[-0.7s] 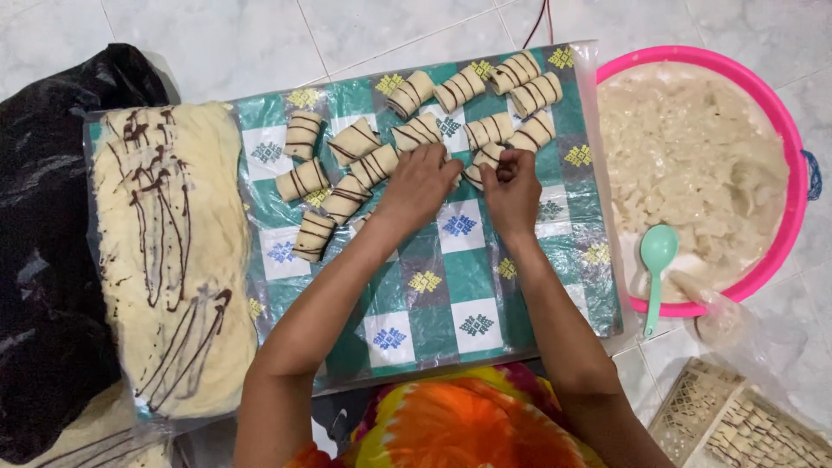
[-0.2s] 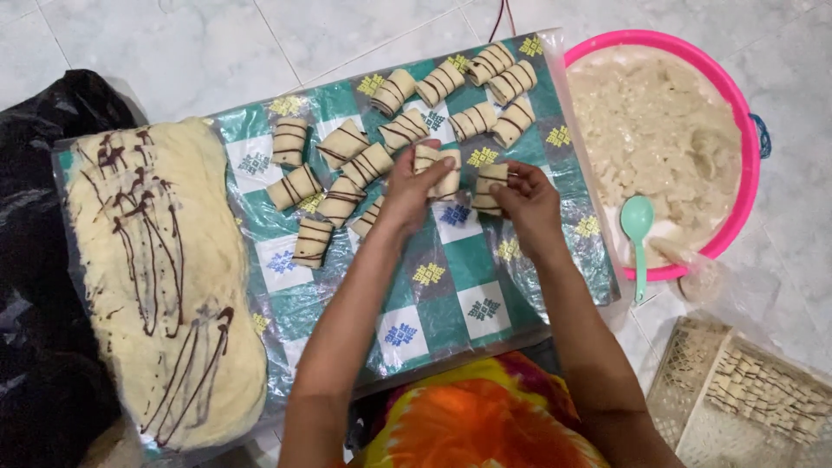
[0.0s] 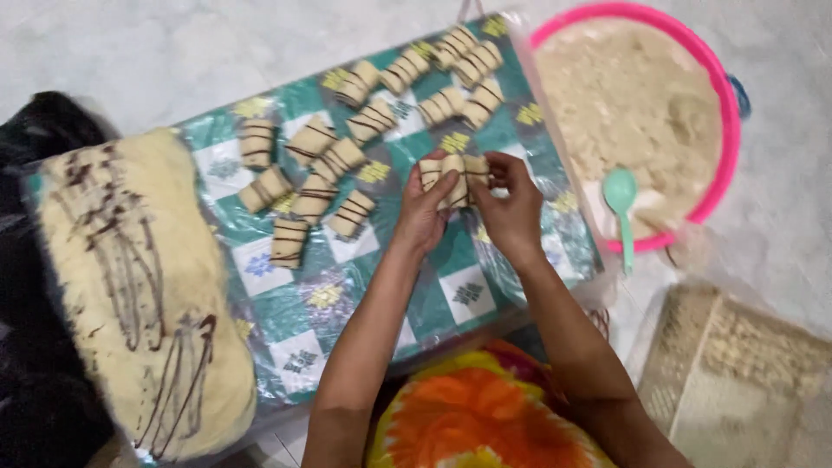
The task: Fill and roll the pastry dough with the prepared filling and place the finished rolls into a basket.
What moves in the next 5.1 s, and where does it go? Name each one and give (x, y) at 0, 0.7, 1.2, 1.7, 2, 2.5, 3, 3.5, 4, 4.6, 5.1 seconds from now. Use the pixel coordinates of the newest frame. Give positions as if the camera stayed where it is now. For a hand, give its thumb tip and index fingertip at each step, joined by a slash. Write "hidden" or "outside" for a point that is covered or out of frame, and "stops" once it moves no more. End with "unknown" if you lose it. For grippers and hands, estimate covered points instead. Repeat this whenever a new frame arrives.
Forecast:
bunch of striped pastry rolls: (452, 178) (620, 237) (702, 288) (725, 306) (723, 349) (700, 376) (694, 377) (690, 376) hidden hidden hidden
chocolate-striped pastry roll: (351, 213) (351, 213) (351, 213) (351, 213) (351, 213) (351, 213) (351, 213) (351, 213) (351, 213) (355, 216) (441, 229)
chocolate-striped pastry roll: (289, 243) (289, 243) (289, 243) (289, 243) (289, 243) (289, 243) (289, 243) (289, 243) (289, 243) (289, 222) hidden
left hand: (454, 174)/(440, 156) (624, 232)/(619, 214) (722, 292)/(716, 271) (752, 318)/(748, 294) outside/(809, 317) (690, 347)/(659, 312) (663, 349)/(639, 322) (671, 357)/(647, 332) (545, 297)/(538, 278) (301, 222)/(272, 195) (349, 191)/(331, 150)
right hand: (476, 183)/(494, 158) (610, 255)/(618, 231) (682, 300)/(699, 281) (711, 310)/(698, 295) (727, 356)/(724, 332) (687, 374)/(709, 377) (690, 375)/(699, 376) (684, 377)/(698, 384) (690, 311)/(696, 291) (347, 225)/(363, 205) (449, 213)/(431, 205)

